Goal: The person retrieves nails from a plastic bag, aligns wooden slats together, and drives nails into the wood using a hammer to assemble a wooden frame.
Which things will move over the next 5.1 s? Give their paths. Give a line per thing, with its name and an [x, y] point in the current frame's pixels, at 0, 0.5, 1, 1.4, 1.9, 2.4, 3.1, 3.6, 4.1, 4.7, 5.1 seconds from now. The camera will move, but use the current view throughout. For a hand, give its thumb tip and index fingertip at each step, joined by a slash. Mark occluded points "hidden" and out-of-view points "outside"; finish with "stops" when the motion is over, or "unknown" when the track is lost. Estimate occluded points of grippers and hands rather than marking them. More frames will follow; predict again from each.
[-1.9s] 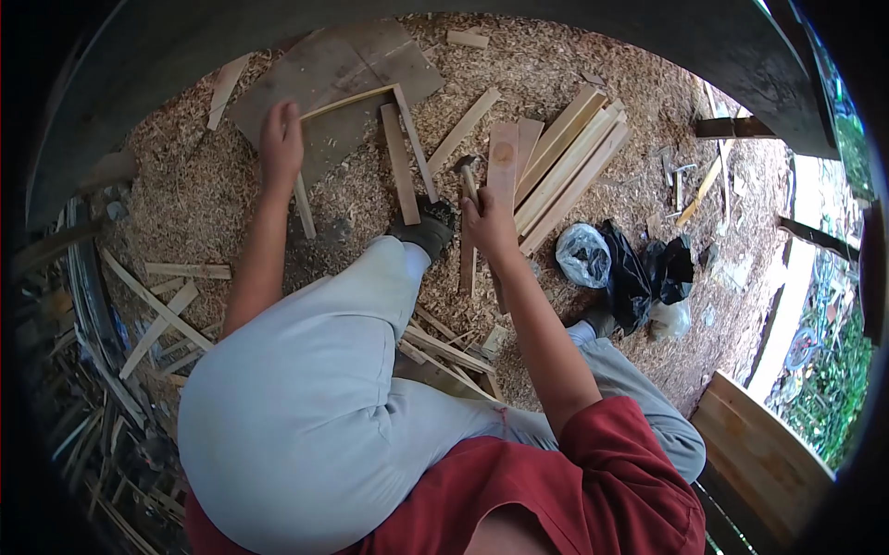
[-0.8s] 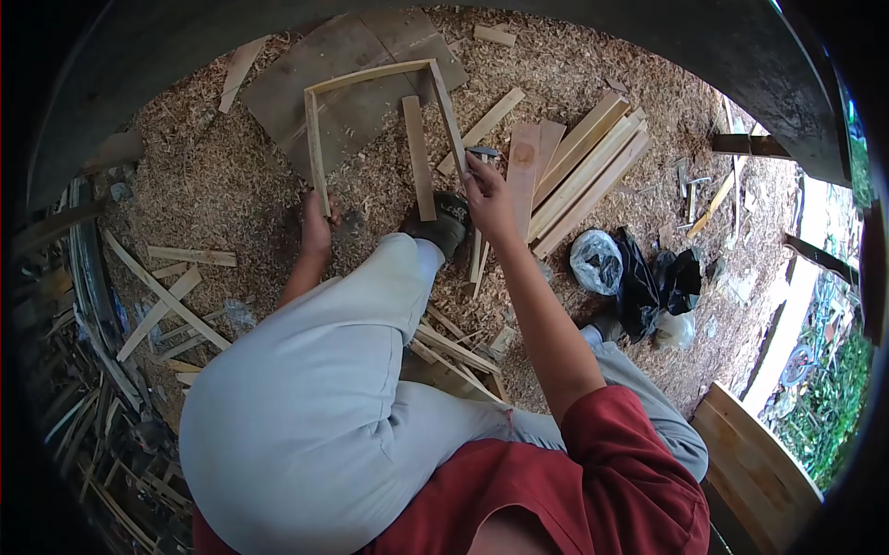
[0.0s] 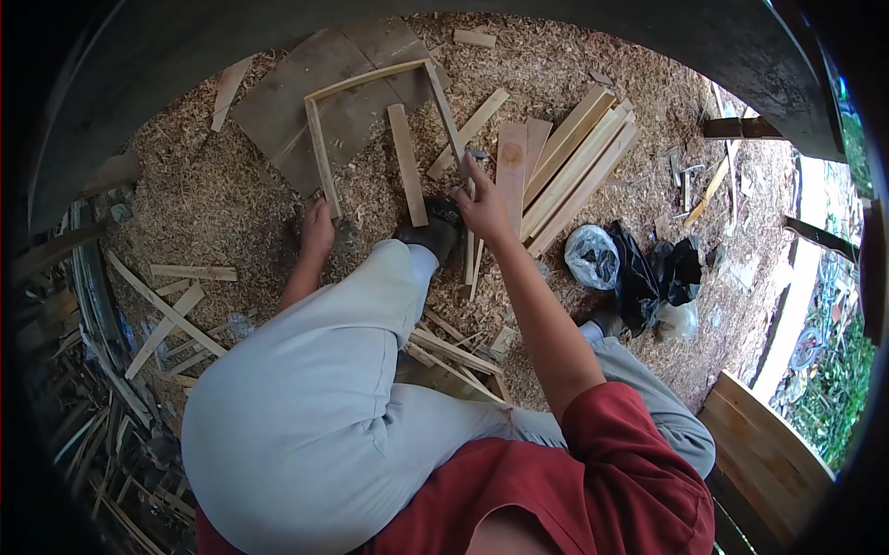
U-shaped wooden frame: [365, 78] [374, 80] [370, 75] [371, 74] [377, 74] [377, 74] [380, 96] [365, 111] [356, 131] [364, 144] [358, 150]
long pale wooden slat: [576, 172] [576, 172] [576, 172] [576, 172] [576, 172] [576, 172] [576, 172] [580, 157] [582, 187] [575, 196] [575, 196]
left hand: [325, 202]/[335, 204] [336, 203]/[340, 206] [336, 201]/[338, 194] [336, 198]/[329, 186] [387, 175]/[387, 152] [442, 125]/[448, 97] [419, 103]/[424, 82] [432, 97]/[429, 85] [441, 135]/[444, 107] [438, 137]/[441, 103] [427, 145]/[424, 110]
right hand: [454, 189]/[467, 154] [470, 183]/[473, 164] [463, 178]/[478, 148] [466, 188]/[479, 157] [540, 183]/[549, 170] [536, 147]/[552, 139] [546, 151]/[559, 140] [570, 175]/[594, 168] [584, 197]/[615, 181] [493, 213]/[503, 202] [476, 202]/[492, 190]

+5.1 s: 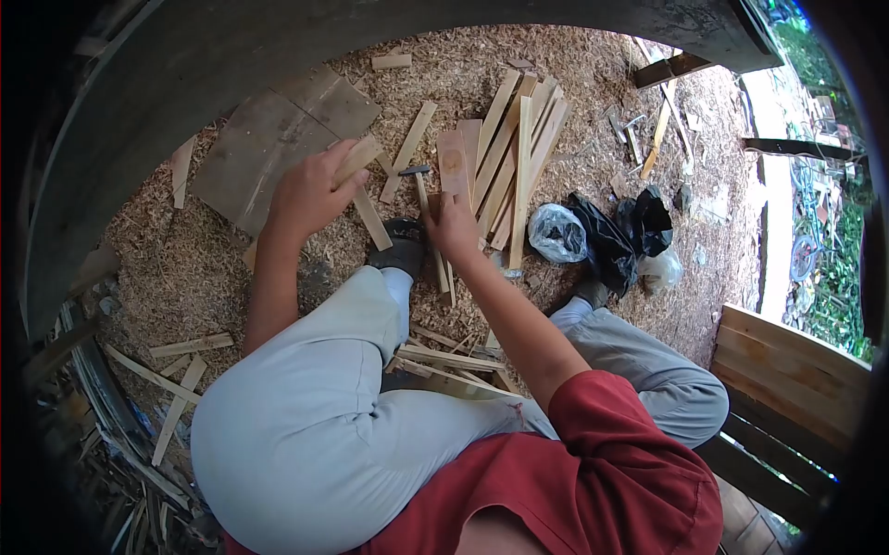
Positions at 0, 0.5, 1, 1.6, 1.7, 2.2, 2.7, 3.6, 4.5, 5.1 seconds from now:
U-shaped wooden frame: [311, 194] [317, 189] [306, 162] [286, 136] stops
long pale wooden slat: [521, 182] [523, 172] [541, 158] [797, 310] [837, 301] [769, 243] [747, 316] [716, 502] outside outside
left hand: [364, 175]/[355, 144] [363, 180]/[354, 146] [390, 155]/[396, 113] unknown
right hand: [430, 213]/[442, 198] [506, 211]/[527, 194] [536, 222]/[555, 204] [752, 385]/[774, 387] [787, 375]/[807, 376] [782, 294]/[791, 285] [742, 363]/[753, 350] [698, 539]/[708, 543] outside outside

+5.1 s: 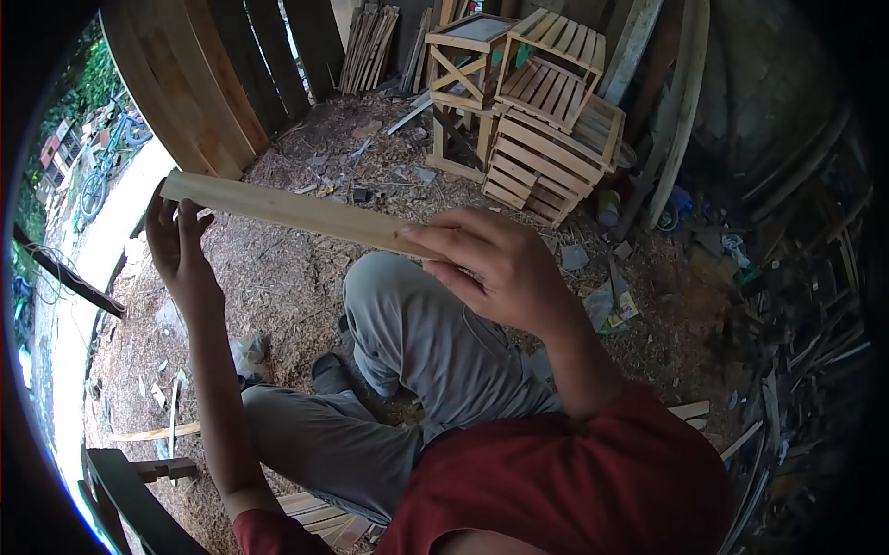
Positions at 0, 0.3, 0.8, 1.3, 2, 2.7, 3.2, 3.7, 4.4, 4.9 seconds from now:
long pale wooden slat: [350, 223] [342, 238] [228, 255] [207, 292] [254, 503] outside outside outside [327, 540] [327, 540]
left hand: [181, 205]/[161, 182] [107, 264]/[103, 227] [97, 357]/[94, 333] [170, 372]/[163, 369] outside outside outside outside outside outside
right hand: [430, 268]/[408, 233] [465, 275]/[444, 241] [254, 270]/[243, 232] [208, 277]/[195, 273] [256, 501]/[249, 514] outside outside outside [393, 522]/[385, 523] [389, 520]/[372, 515]

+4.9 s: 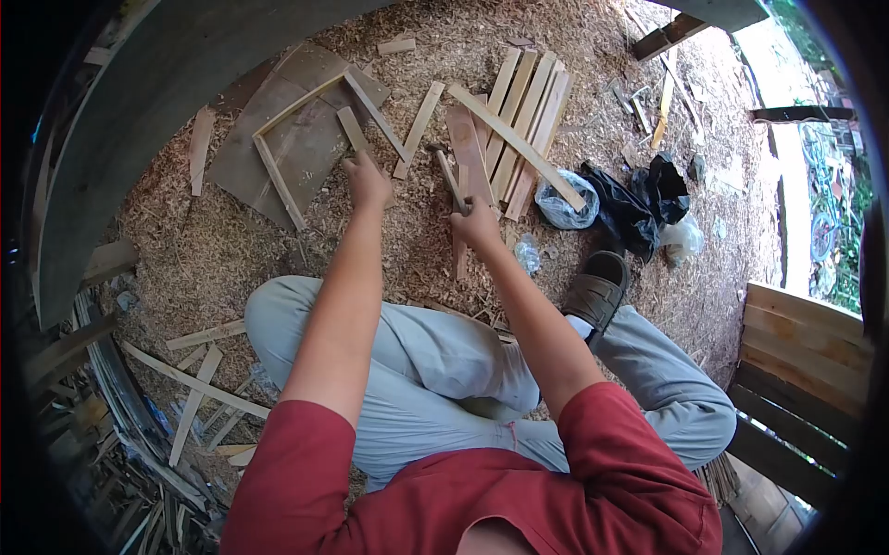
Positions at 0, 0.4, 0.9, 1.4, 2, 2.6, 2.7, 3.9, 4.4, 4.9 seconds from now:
wooden-handled hammer: [454, 190] [455, 191] [502, 171] [632, 304] [589, 352] [717, 423] [738, 440] [488, 245] [465, 205] [465, 205]
wide pinkish wooden board: [468, 153] [468, 153] [468, 153] [468, 153] [468, 153] [468, 153] [468, 153] [468, 153] [463, 146] [535, 130]
short reddish wooden slat: [461, 239] [464, 227] [467, 222] [499, 223] [464, 223] [556, 244] [592, 259] [418, 202] [414, 188] [417, 182]
left hand: [384, 172]/[362, 153] [371, 170]/[344, 156] [418, 142]/[416, 139] [490, 220]/[492, 190] [450, 194]/[453, 189] [494, 208]/[489, 191] [528, 235]/[517, 187] [423, 201]/[404, 181] [414, 186]/[395, 174] [423, 187]/[403, 173]
right hand: [452, 217]/[468, 198] [452, 218]/[471, 212] [473, 203]/[475, 202] [545, 248]/[549, 243] [514, 280]/[515, 258] [598, 267]/[605, 244] [630, 272]/[636, 249] [483, 226]/[484, 215] [470, 176]/[483, 169] [526, 158]/[542, 150]

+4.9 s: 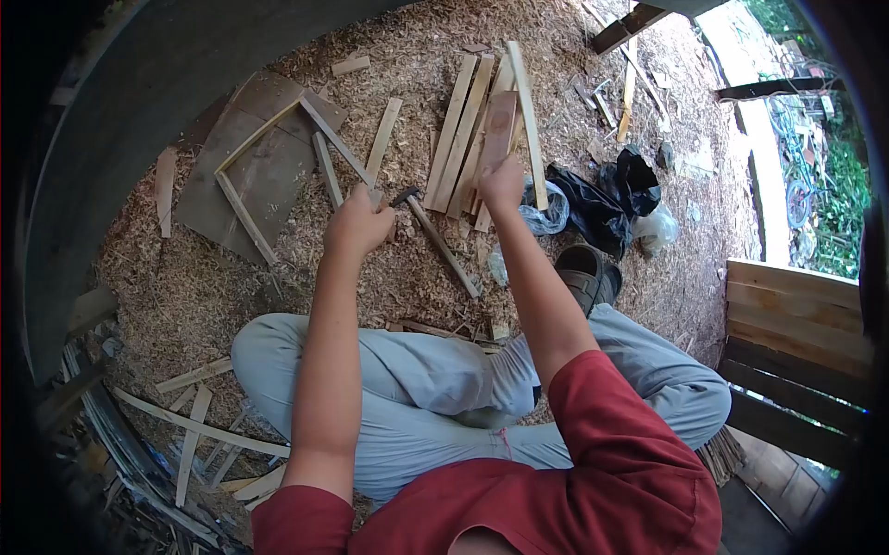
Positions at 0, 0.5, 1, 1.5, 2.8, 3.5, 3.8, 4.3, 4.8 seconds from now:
long wooden slat: [450, 130] [450, 130] [456, 116] [474, 118] [466, 124] stops
short reddish wooden slat: [381, 208] [375, 205] [376, 205] hidden [367, 208] [355, 204] [354, 201] [360, 198] [365, 195]
short pale wooden slat: [382, 143] [382, 143] [382, 143] [382, 143] [382, 143] [382, 143] [384, 137] [432, 164] [436, 170]
short pale wooden slat: hidden hidden hidden [403, 130] [403, 130] [403, 130] [404, 121] [443, 133] [445, 144]
short pale wooden slat: hidden hidden hidden [449, 177] [413, 157] [425, 150] stops
right hand: [490, 168]/[506, 158] [448, 200]/[434, 176] [435, 201]/[426, 187] [453, 199]/[454, 184] [417, 170]/[419, 157] [378, 182]/[378, 152] [372, 169]/[378, 150] [435, 153]/[455, 136] [448, 185]/[453, 168]

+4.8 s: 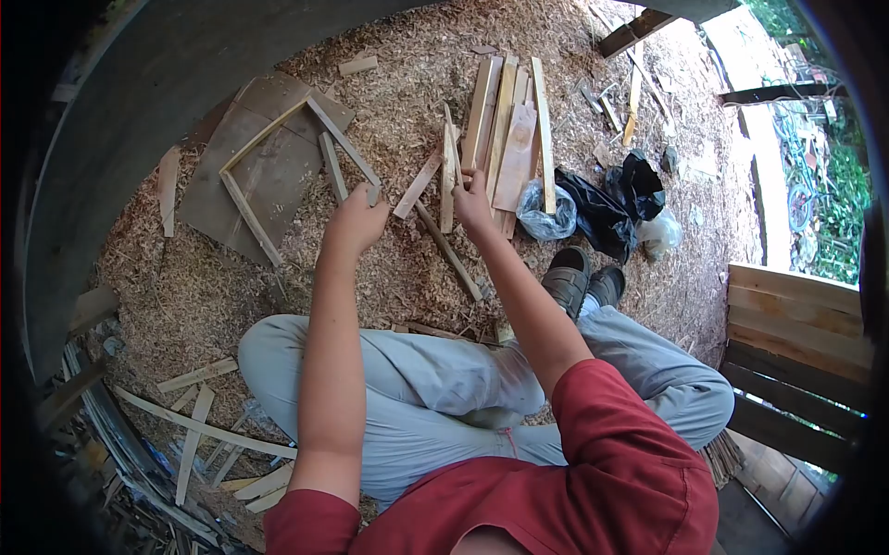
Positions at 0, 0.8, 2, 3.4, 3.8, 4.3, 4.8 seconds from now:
short reddish wooden slat: [374, 197] [371, 194] [369, 182] [393, 180] [420, 235] [559, 314] [736, 425]
short pale wooden slat: [447, 180] [447, 180] [447, 180] [490, 182] [498, 247] [676, 346] [759, 422]
short pale wooden slat: [454, 147] [423, 146] [423, 146] [423, 146] [423, 146] hidden hidden
short pale wooden slat: [418, 183] [431, 167] [404, 189] [404, 189] [404, 189] hidden hidden
left hand: [382, 206]/[370, 191] [382, 204]/[372, 195] [377, 184]/[375, 181] [422, 173]/[421, 185] [467, 228]/[463, 226] [622, 312]/[592, 302] [764, 432]/[763, 393]
right hand: [456, 187]/[461, 171] [410, 195]/[422, 183] [431, 209]/[432, 195] [520, 220]/[500, 222] [535, 286]/[518, 270] [682, 374]/[697, 349] [743, 431]/[761, 417]

